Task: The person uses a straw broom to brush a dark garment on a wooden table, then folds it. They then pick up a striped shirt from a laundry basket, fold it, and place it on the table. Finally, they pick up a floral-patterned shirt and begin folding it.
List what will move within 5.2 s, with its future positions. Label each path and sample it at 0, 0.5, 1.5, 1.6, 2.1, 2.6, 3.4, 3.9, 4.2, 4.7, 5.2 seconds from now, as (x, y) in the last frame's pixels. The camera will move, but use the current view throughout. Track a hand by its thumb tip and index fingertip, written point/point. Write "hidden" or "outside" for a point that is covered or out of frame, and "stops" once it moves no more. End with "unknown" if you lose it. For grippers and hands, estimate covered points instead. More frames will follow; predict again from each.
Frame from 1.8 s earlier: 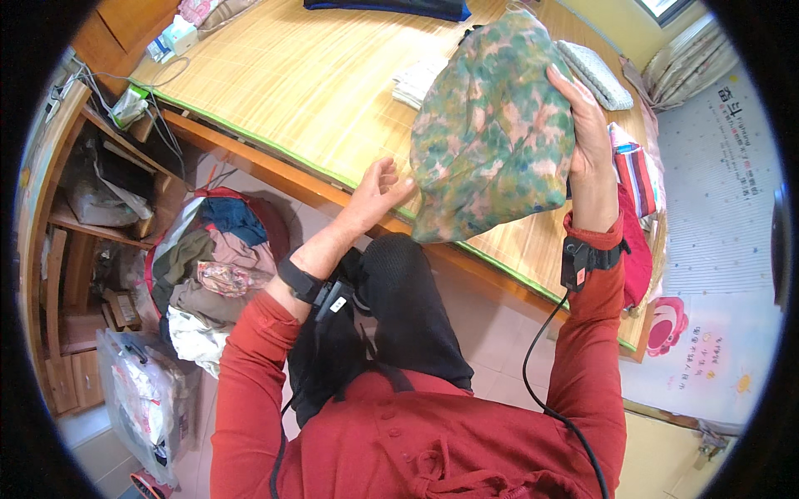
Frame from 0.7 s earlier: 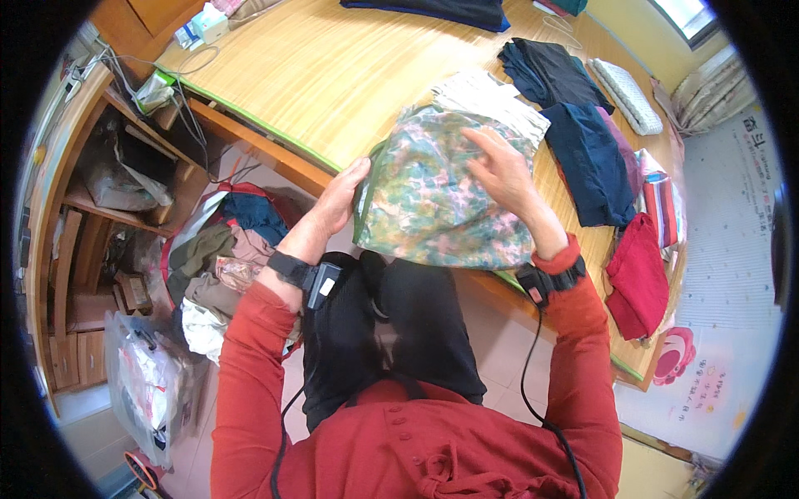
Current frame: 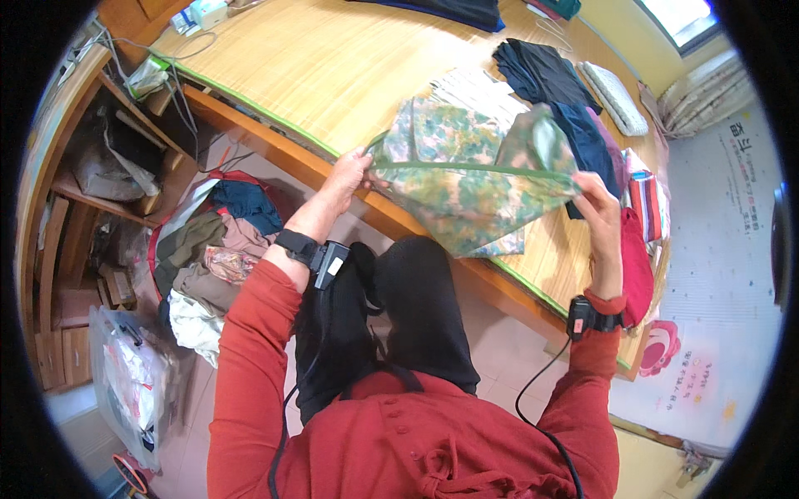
green and pink floral shirt: (464, 177) (471, 185) (424, 144) (424, 143) (425, 150) (427, 151) (445, 152) (444, 148) (428, 147) (424, 146) (472, 150)
left hand: (373, 156)/(384, 152) (396, 147)/(394, 154) (372, 139)/(344, 109) (391, 159)/(375, 119) (352, 175)/(362, 169) (320, 172)/(329, 165) (358, 163)/(373, 151) (349, 141)/(353, 130) (347, 129)/(353, 114) (366, 95)/(389, 56) (419, 98)/(427, 41)
right hand: (572, 196)/(568, 189) (556, 209)/(572, 184) (485, 180)/(487, 162) (451, 160)/(457, 136) (493, 111)/(486, 102) (521, 150)/(529, 133) (568, 132)/(565, 117) (556, 140)/(565, 116) (457, 99)/(463, 66) (476, 86)/(477, 80) (594, 101)/(589, 85)

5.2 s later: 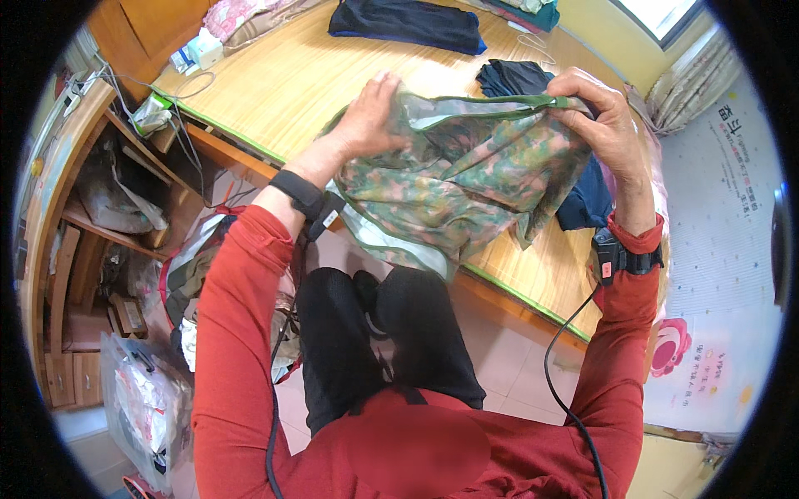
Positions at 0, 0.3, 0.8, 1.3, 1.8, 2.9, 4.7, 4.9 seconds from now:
green and pink floral shirt: (452, 175) (489, 185) (514, 125) (536, 131) (444, 142) (436, 191) (419, 184) (416, 185)
left hand: (403, 130)/(405, 75) (418, 106)/(431, 97) unknown
right hand: (557, 114)/(551, 99) (618, 118)/(615, 103) unknown

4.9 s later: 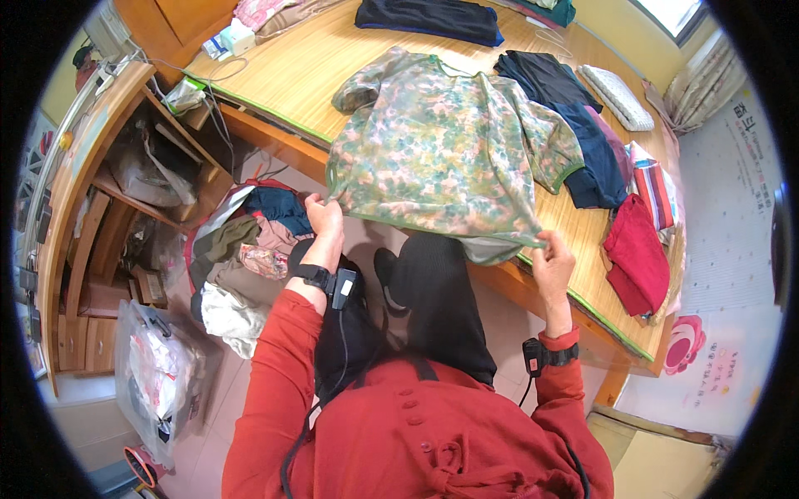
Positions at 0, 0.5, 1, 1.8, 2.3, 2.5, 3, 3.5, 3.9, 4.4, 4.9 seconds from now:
green and pink floral shirt: (434, 152) (442, 151) (449, 143) (423, 176) (423, 168) (427, 169) (404, 162) (407, 173) (409, 179) (416, 178) (429, 173)
left hand: (335, 200)/(320, 195) (352, 183)/(351, 179) (287, 176)/(292, 163) (418, 277)/(422, 241) (473, 306)/(481, 295) (474, 297)/(486, 283) (456, 296)/(473, 279) (442, 290)/(454, 278) (454, 332)/(468, 310) (412, 149)/(403, 118) (436, 127)/(431, 106)
right hand: (536, 245)/(537, 236) (527, 246)/(534, 224) (567, 242)/(561, 223) (554, 187)/(573, 179) (581, 184)/(586, 176) (624, 161)/(631, 155) (444, 113)/(433, 95) (500, 180)/(496, 168) (489, 208)/(498, 193) (489, 225)/(502, 198) (489, 264)/(498, 229)

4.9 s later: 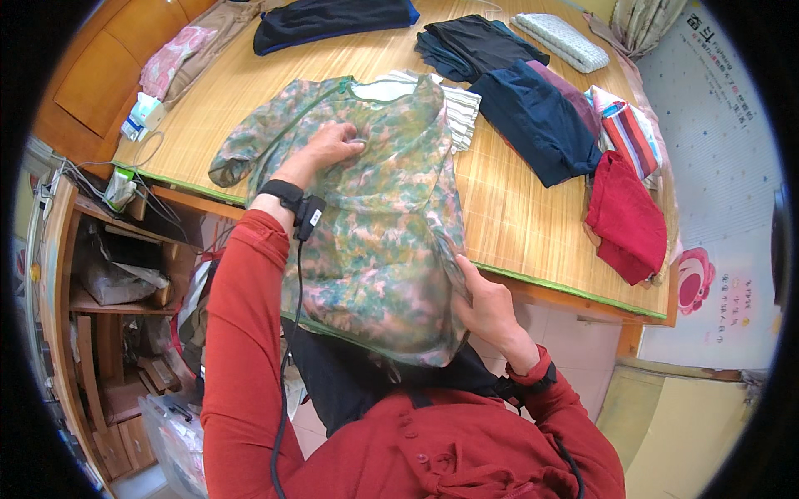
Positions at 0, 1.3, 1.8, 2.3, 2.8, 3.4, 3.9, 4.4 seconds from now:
green and pink floral shirt: (368, 212) (350, 204) (339, 213) (348, 223) (354, 229) (342, 226) (341, 240) (327, 232)
left hand: (363, 150)/(352, 125) (331, 112)/(317, 93) (304, 101)/(299, 109) (392, 135)/(391, 121) (370, 226)/(365, 180) (371, 277)/(369, 246) (366, 338)/(364, 326) (372, 351)/(380, 344)
right hand: (461, 297)/(462, 256) (388, 346)/(371, 316) (391, 358)/(371, 335) (396, 101)/(389, 112) (421, 124)/(410, 118) (448, 163)/(440, 139) (394, 321)/(378, 323) (373, 307)/(367, 300)

